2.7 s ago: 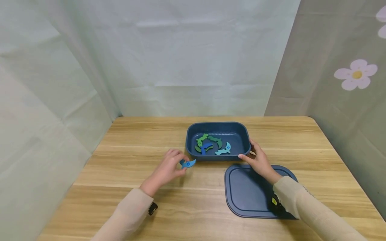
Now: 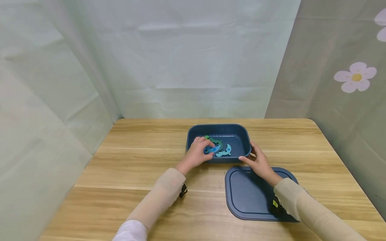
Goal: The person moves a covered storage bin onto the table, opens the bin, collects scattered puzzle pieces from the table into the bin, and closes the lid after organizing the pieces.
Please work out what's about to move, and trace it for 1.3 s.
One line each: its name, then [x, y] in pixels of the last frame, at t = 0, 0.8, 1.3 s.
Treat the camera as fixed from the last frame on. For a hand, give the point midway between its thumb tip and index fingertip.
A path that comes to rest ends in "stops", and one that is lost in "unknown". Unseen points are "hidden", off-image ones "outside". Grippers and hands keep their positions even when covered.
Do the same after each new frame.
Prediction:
light blue puzzle piece: [214, 149] [221, 146] [228, 146]
left hand: [208, 151] [214, 147] [221, 147]

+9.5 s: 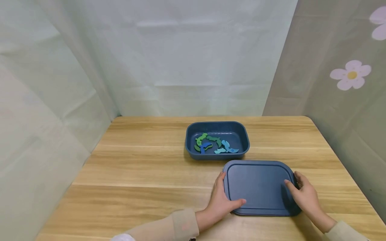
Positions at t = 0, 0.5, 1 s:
dark blue bin lid: [261, 187] [260, 183] [255, 173]
left hand: [228, 184] [228, 181] [220, 172]
right hand: [286, 176] [288, 172] [283, 163]

